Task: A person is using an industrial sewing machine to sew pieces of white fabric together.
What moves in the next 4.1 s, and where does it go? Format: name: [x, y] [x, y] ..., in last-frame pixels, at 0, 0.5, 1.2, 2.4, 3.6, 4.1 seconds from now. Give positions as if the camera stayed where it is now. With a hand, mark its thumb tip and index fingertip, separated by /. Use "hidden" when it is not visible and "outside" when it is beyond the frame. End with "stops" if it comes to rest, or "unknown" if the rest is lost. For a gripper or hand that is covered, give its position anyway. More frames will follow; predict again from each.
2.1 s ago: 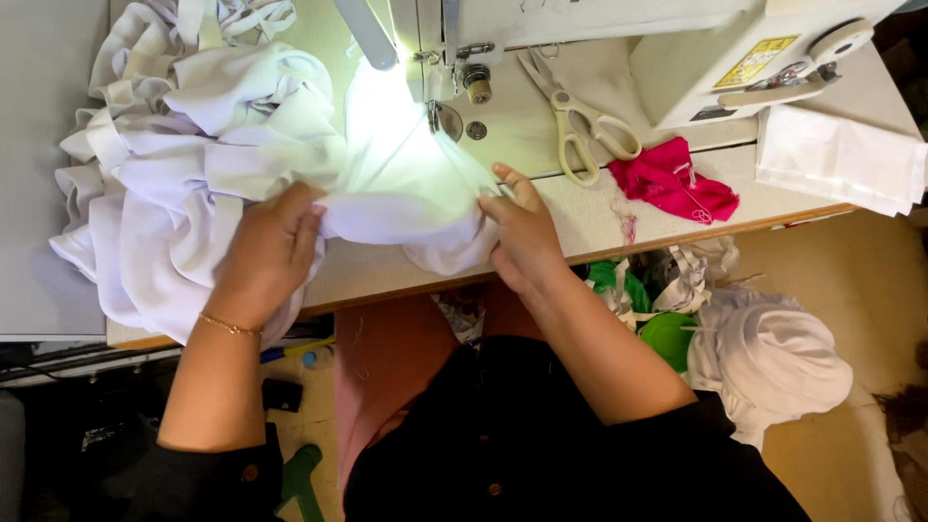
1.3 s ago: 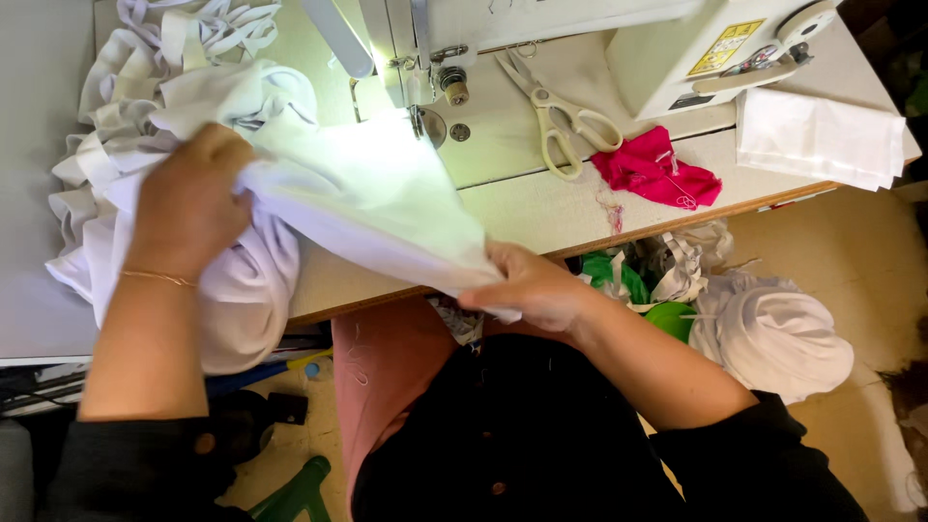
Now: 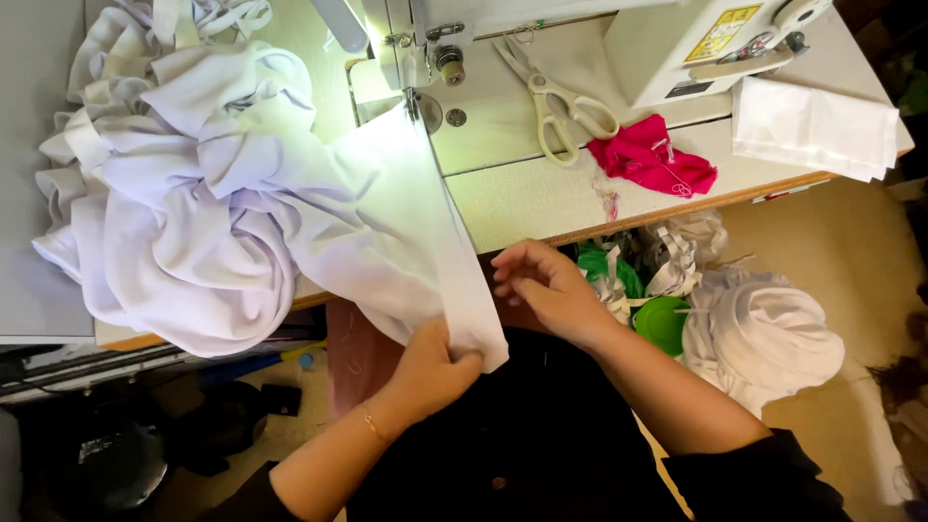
white fabric garment: [283, 203] [286, 212] [278, 206] [289, 212] [269, 188] [272, 185]
left hand: [477, 355]/[475, 353] [504, 397]/[498, 395] [428, 205]/[414, 168] [465, 308]/[469, 267] [447, 284]/[449, 234] [437, 246]/[445, 198]
right hand: [516, 289]/[491, 270] [490, 331]/[507, 325] [512, 333]/[515, 327] [501, 343]/[498, 332] [462, 296]/[444, 285] [448, 248]/[434, 235]

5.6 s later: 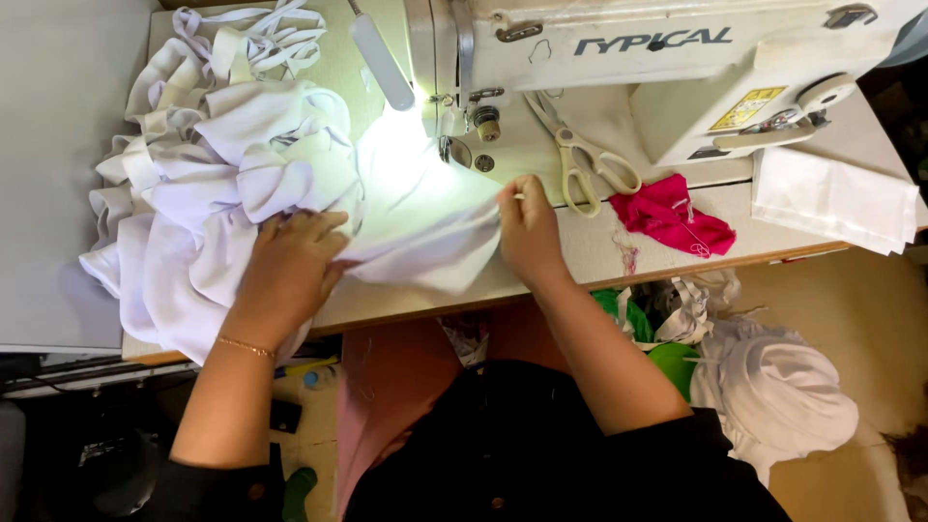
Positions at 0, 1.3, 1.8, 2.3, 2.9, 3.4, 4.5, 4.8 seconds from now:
white fabric garment: [304, 196] [309, 236] [319, 244] [319, 250] [312, 244] [312, 248] [314, 242] [302, 237]
left hand: [352, 268]/[348, 241] [462, 316]/[454, 300] [502, 433]/[511, 420] [499, 431]/[513, 410] [416, 263]/[440, 220] [441, 274]/[469, 261] [478, 373]/[485, 367] [488, 344]/[486, 281]
right hand: [503, 198]/[501, 203] [437, 402]/[414, 382] [502, 355]/[515, 351] [498, 379]/[507, 372] [519, 386]/[517, 358] [507, 393]/[504, 383] [485, 336]/[470, 323] [480, 339]/[467, 327]

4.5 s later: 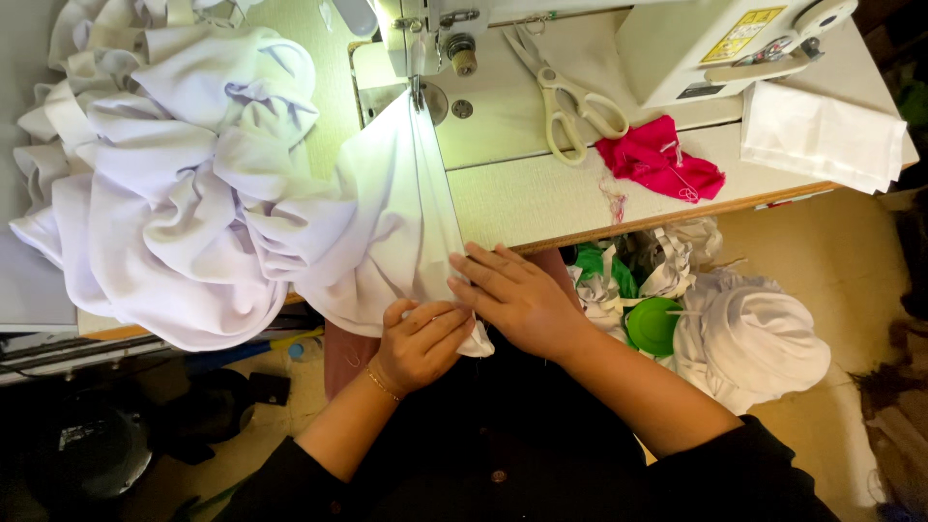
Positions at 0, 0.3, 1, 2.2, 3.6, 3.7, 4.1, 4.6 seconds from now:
white fabric garment: [283, 203] [269, 196] [269, 196] [273, 181] [280, 212] [281, 210] [281, 212] [292, 224]
left hand: [465, 335]/[472, 330] [475, 304]/[470, 240] [450, 250]/[454, 201] [422, 188]/[414, 146] [461, 336]/[438, 348] [490, 367]/[455, 382] [495, 368]/[465, 371] [485, 381]/[478, 395]
right hand: [471, 297]/[455, 284] [465, 300]/[452, 289] [456, 256]/[443, 240] [452, 180]/[445, 170] [449, 398]/[472, 364] [459, 393]/[489, 370] [470, 389]/[515, 398] [484, 369]/[471, 356]

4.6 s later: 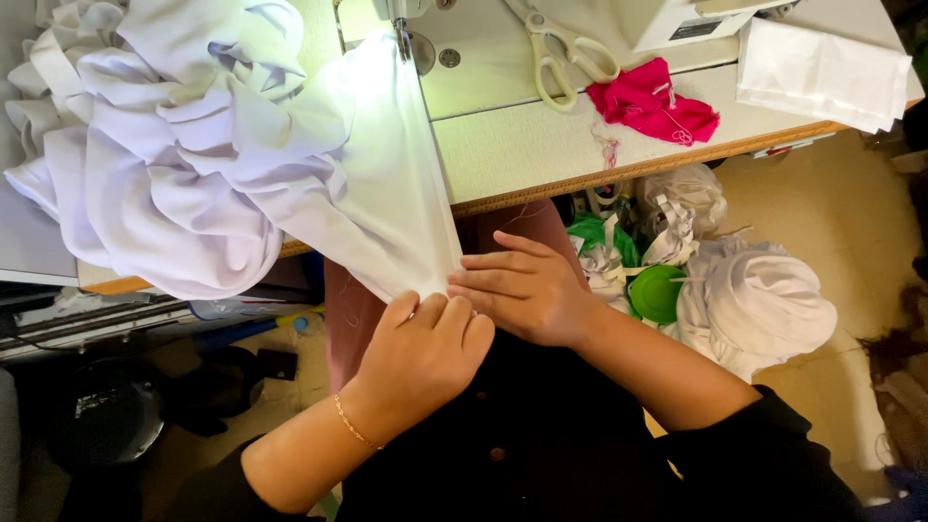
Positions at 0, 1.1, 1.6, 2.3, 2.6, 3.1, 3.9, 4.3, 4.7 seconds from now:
white fabric garment: [268, 160] [268, 149] [255, 146] [253, 131] [253, 127] [255, 132] [250, 125] stops
left hand: [470, 317]/[464, 333] [428, 200]/[423, 185] [429, 213]/[437, 170] [427, 163]/[430, 115] [424, 144]/[422, 95] [434, 217]/[437, 169] [425, 163]/[430, 113] [420, 134]/[423, 92] [417, 182]/[430, 145]
right hand: [468, 305]/[455, 294] [454, 334]/[444, 325] [467, 330]/[452, 323] [460, 267]/[446, 255] [452, 238]/[439, 226] [436, 244]/[428, 231] [441, 192]/[424, 177] [432, 168]/[421, 155] [431, 184]/[423, 173]

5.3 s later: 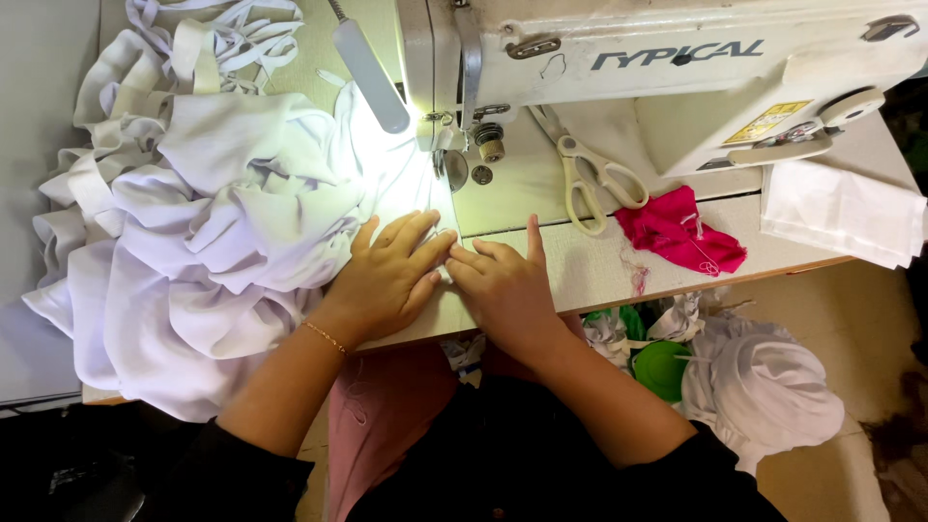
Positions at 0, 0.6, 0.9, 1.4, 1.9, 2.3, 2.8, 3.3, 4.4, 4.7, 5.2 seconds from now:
white fabric garment: [276, 232] [279, 222] [269, 208] [271, 220] [272, 225] [260, 228] [266, 224] [262, 227] [256, 224] [251, 218] [250, 213]
left hand: [438, 277]/[452, 235] [425, 259]/[419, 206] [338, 224]/[347, 208] [372, 273]/[406, 211] [431, 259]/[446, 227] [434, 246]/[443, 217] [434, 237]/[444, 207] [434, 233]/[442, 203] [438, 184]/[419, 165] [444, 188]/[418, 147] [422, 181]/[415, 138]
right hand: [455, 274]/[450, 263] [456, 235]/[447, 230] [461, 194]/[452, 192] [434, 278]/[429, 270] [484, 252]/[458, 229] [473, 260]/[448, 237] [472, 256]/[449, 233] [462, 255]/[446, 226] stops

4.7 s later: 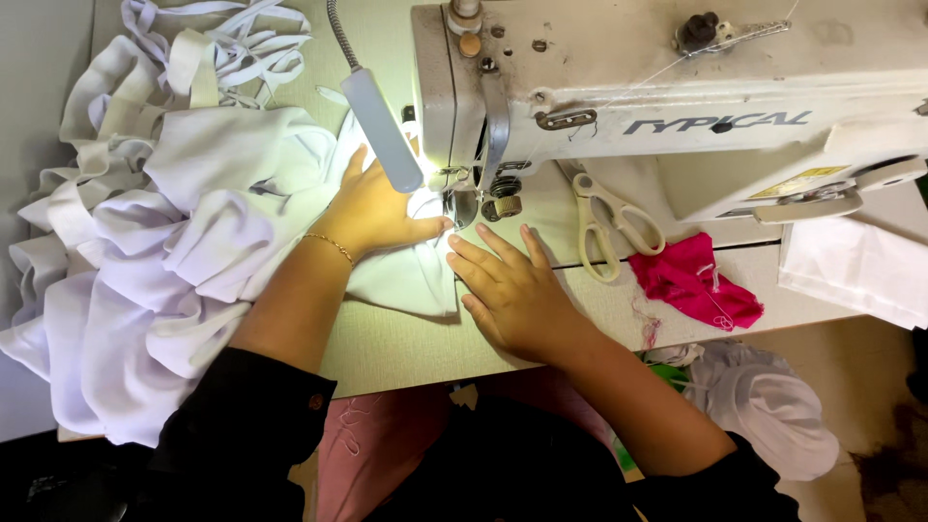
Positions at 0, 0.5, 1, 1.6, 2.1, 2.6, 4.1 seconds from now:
white fabric garment: [246, 246] [245, 241] [251, 245] [251, 250] [248, 248] [252, 252] [234, 233]
sewing machine reverse lever: [806, 209] [806, 209] [806, 209] [769, 221] [803, 206] [769, 226] [790, 200]
left hand: [452, 220]/[427, 172] [429, 210]/[424, 162] [452, 222]/[424, 155] [452, 222]/[419, 145] [453, 235]/[426, 201] [452, 229]/[421, 148] [449, 228]/[428, 188]
right hand: [466, 296]/[449, 258] [468, 299]/[448, 259] [517, 285]/[510, 242] [718, 239]/[729, 229] [722, 246]/[768, 208] [714, 250]/[729, 225] outside

